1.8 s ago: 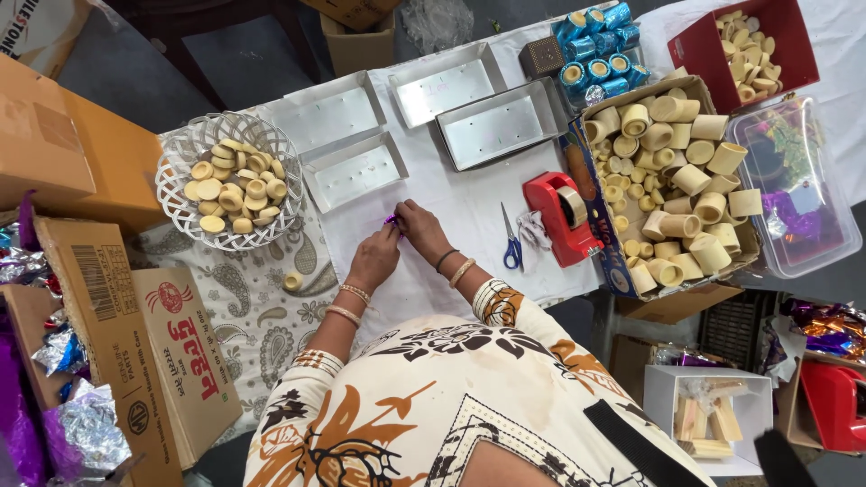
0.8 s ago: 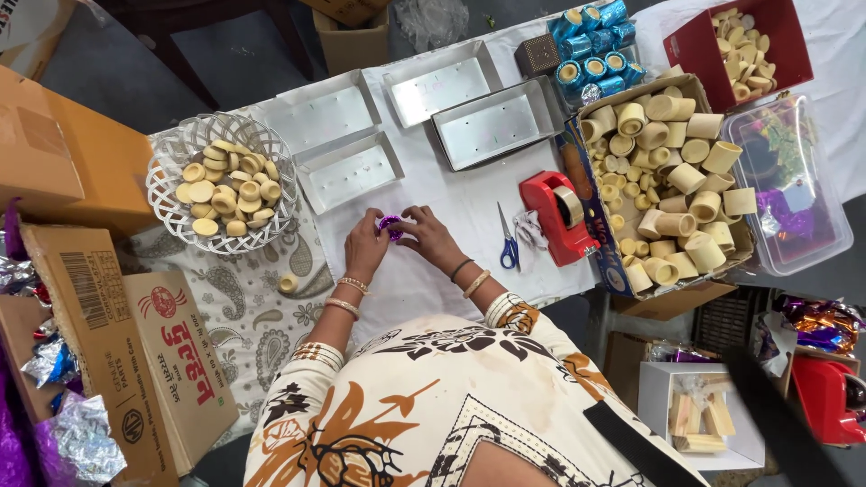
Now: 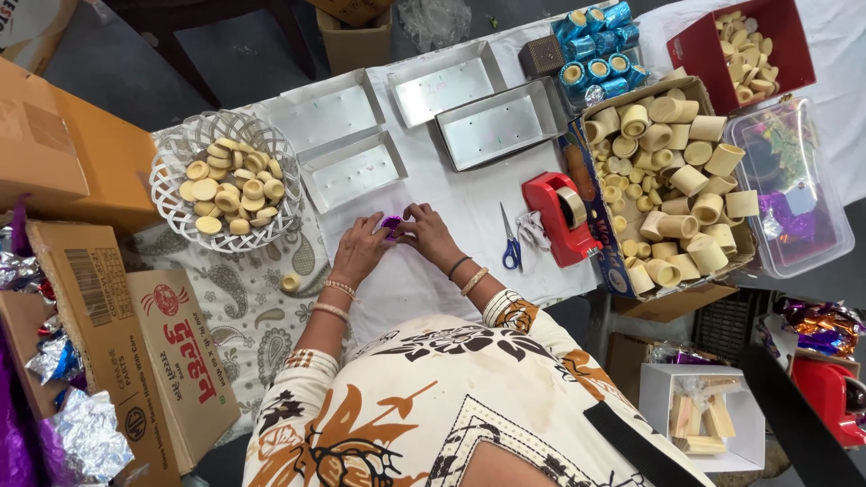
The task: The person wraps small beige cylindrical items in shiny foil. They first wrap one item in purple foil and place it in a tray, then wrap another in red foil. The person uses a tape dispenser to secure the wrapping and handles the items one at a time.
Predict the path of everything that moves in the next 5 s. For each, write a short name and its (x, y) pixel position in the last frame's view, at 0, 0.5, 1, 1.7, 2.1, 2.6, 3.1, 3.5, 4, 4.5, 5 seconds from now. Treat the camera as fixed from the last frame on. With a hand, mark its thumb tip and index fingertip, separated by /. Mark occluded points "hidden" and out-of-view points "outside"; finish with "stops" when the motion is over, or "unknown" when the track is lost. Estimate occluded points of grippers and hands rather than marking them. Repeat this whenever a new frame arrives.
left hand: (391, 246)/(389, 229) (393, 243)/(390, 230) (394, 244)/(392, 226) (391, 239)/(394, 220) (382, 242)/(389, 217) (379, 247)/(387, 219) (368, 244)/(383, 222) (376, 237)/(384, 224) (389, 237)/(387, 230) stops
right hand: (397, 240)/(398, 233) (410, 233)/(404, 224) (400, 239)/(399, 230) (405, 243)/(399, 217) (407, 237)/(396, 215) (409, 239)/(392, 212) (408, 238)/(391, 214) (407, 239)/(391, 215) (406, 240)/(390, 215) (399, 235)/(395, 226) (399, 237)/(396, 228)

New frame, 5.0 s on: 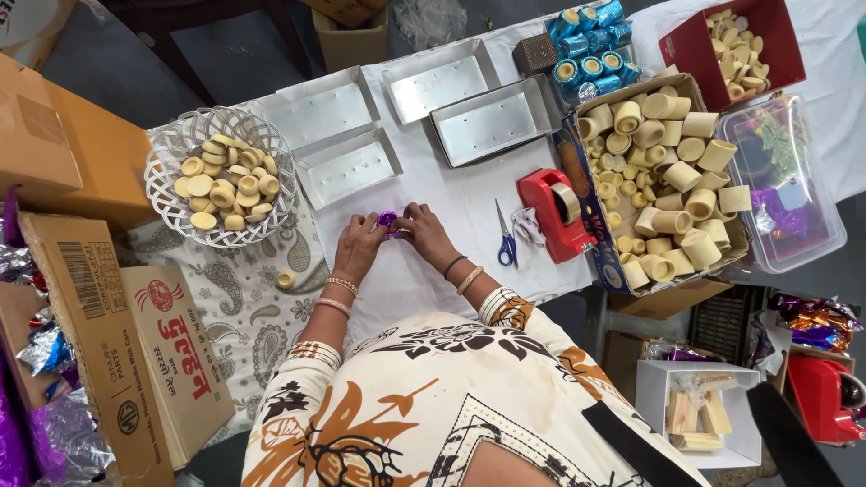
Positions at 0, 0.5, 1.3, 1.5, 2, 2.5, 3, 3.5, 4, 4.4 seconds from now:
left hand: (386, 237)/(385, 228) (386, 238)/(384, 226) (381, 241)/(389, 219) (383, 238)/(387, 227) (385, 237)/(387, 228) (383, 244)/(386, 227) (359, 225)/(360, 217) (241, 210)/(226, 192) (197, 193)/(187, 183) (219, 198)/(212, 182)
right hand: (397, 235)/(394, 226) (406, 235)/(387, 216) (404, 234)/(396, 222) (399, 236)/(394, 225) (399, 235)/(397, 226) (406, 225)/(401, 216) (406, 220)/(408, 212) (420, 248)/(416, 240) (416, 261)/(415, 249) (417, 262)/(416, 249)

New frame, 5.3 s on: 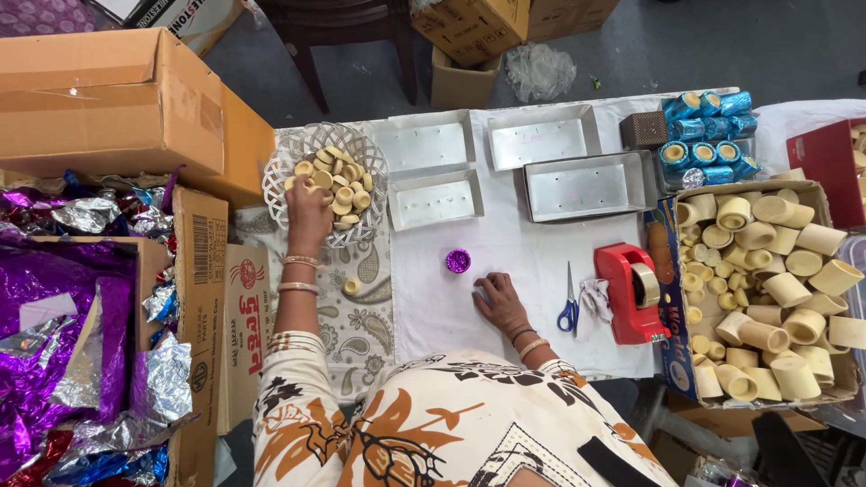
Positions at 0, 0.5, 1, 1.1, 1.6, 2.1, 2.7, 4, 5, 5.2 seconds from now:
purple foil-wrapped cylinder: (457, 261) (457, 261) (457, 261) (457, 261) (457, 261) (457, 261) (460, 254) (453, 257) (465, 244) (464, 196)
small round beige lid: hidden hidden hidden hidden (330, 220) (450, 253) (459, 252) (456, 255) (467, 242) (468, 194)
left hand: (331, 208)/(330, 194) (332, 201)/(324, 206) (336, 215)/(322, 205) (326, 213)/(317, 210) (343, 225)/(334, 218) (445, 265)/(443, 251) (452, 271)/(454, 249) (439, 267)/(447, 247) (443, 301)/(434, 260) (444, 303)/(436, 262)
right hand: (474, 295)/(477, 284) (474, 294)/(476, 284) (474, 295)/(476, 283) (473, 295)/(475, 283) (472, 294)/(474, 282) (471, 290)/(472, 274) (470, 291)/(471, 275) (469, 291)/(469, 272) (460, 260)/(464, 232) (463, 211)/(472, 187)

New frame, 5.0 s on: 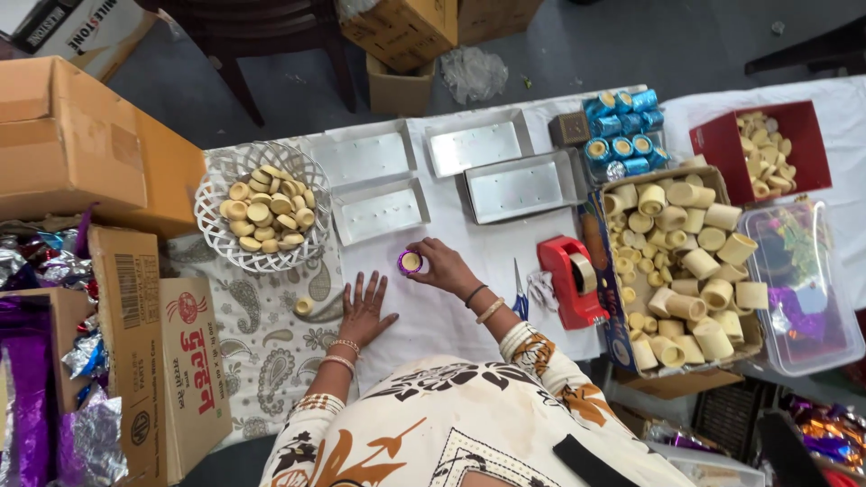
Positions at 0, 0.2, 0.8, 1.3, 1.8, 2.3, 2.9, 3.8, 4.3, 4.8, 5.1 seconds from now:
purple foil-wrapped cylinder: (410, 262) (404, 214) (391, 149) (388, 142) stops
small round beige lid: (411, 261) (407, 212) (390, 146) stops
hollow beige cylinder: (713, 340) (713, 340) (713, 340) (713, 340) (713, 340) (717, 340) (631, 287) (435, 305) (432, 307) (427, 310) (412, 299)
small white cloth rag: (541, 289) (541, 289) (541, 289) (541, 289) (541, 289) (541, 289) (541, 289) (531, 285) (418, 283) (441, 273) (425, 288)
left hand: (397, 317)/(384, 276) (398, 319)/(386, 278) (399, 322)/(386, 281) (389, 320)/(376, 279) (383, 310)/(372, 267) (383, 304)/(372, 263) (383, 303)/(377, 264) (434, 309)/(427, 275) (416, 277)/(419, 257) (411, 287)/(419, 271) (409, 276)/(411, 261)
right hand: (408, 276)/(410, 248) (406, 227)/(413, 202) (385, 163)/(399, 137) (491, 226)/(506, 207) (598, 300)/(607, 295) (633, 323)/(656, 320) (642, 274)/(628, 261) (532, 288)/(531, 279) (418, 296)/(416, 281) (432, 263)/(432, 254) (431, 279)/(430, 268)

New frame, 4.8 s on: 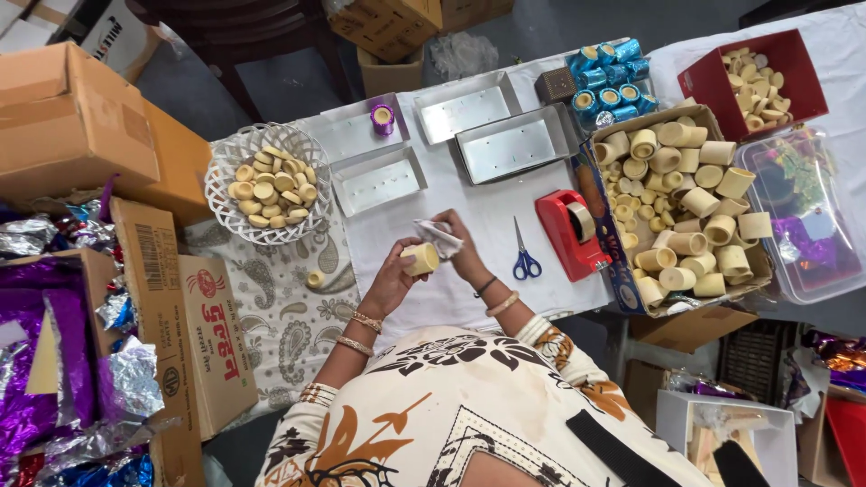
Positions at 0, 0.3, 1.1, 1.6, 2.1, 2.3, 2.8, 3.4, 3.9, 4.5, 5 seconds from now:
hollow beige cylinder: (421, 258) (404, 246) (396, 241) (415, 239) (422, 239) (438, 252) (400, 255) (394, 242) stops
small white cloth rag: (438, 238) (423, 250) (446, 242) (444, 225) (448, 233) (455, 240) (517, 229) stops
red and silver foil sheet: hidden hidden hidden hidden hidden hidden (258, 358) (258, 358) (258, 358) (297, 300) (388, 257)
left hand: (412, 257)/(419, 242) (409, 246)/(410, 233) (373, 229)/(392, 226) (406, 232)/(415, 225) (436, 256)/(423, 219) (441, 266)/(440, 233) (405, 268)/(403, 240) (357, 296)/(357, 287) (238, 371)/(238, 359) (283, 324)/(274, 322) (363, 267)/(361, 265)
right hand: (431, 234)/(430, 226) (431, 248)/(428, 236) (452, 228)/(448, 223) (430, 211)/(429, 202) (437, 220)/(421, 210) (440, 239)/(432, 238) (514, 232)/(523, 230) (461, 179)/(451, 182) (648, 276)/(683, 289) (706, 314)/(742, 344) (423, 215)/(397, 188)

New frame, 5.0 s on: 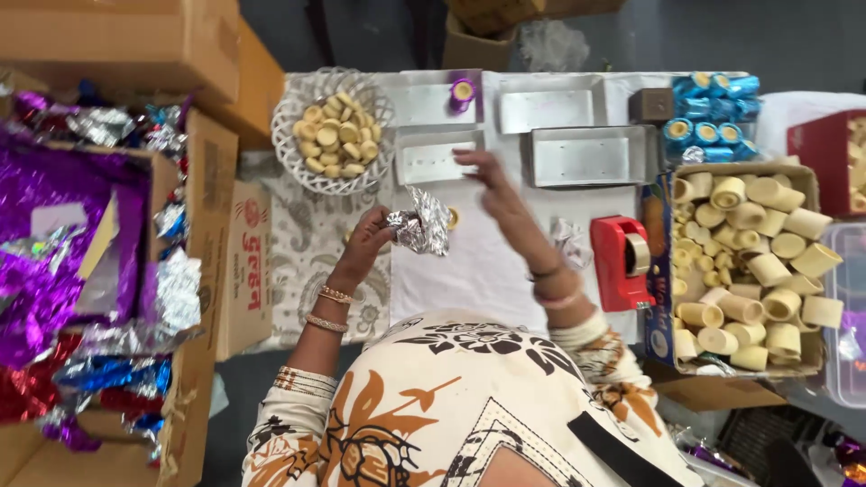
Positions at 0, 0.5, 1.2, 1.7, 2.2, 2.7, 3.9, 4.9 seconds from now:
red and silver foil sheet: (422, 225) (451, 206) (456, 233) (457, 230) (456, 229) (467, 213) (463, 233) (471, 250)
left hand: (396, 228)/(395, 226) (406, 206)/(405, 197) (430, 222)/(429, 204) (419, 209)/(424, 204) (417, 214)/(423, 197) (453, 221)/(452, 212) (451, 219)/(457, 215) (468, 232)/(459, 225)
right hand: (478, 194)/(459, 159) (495, 199)/(496, 194) (483, 205)/(483, 200) (504, 196)/(502, 200) (508, 198)/(504, 197) (493, 201)/(500, 182) (479, 227)/(477, 213) (485, 223)/(487, 218)

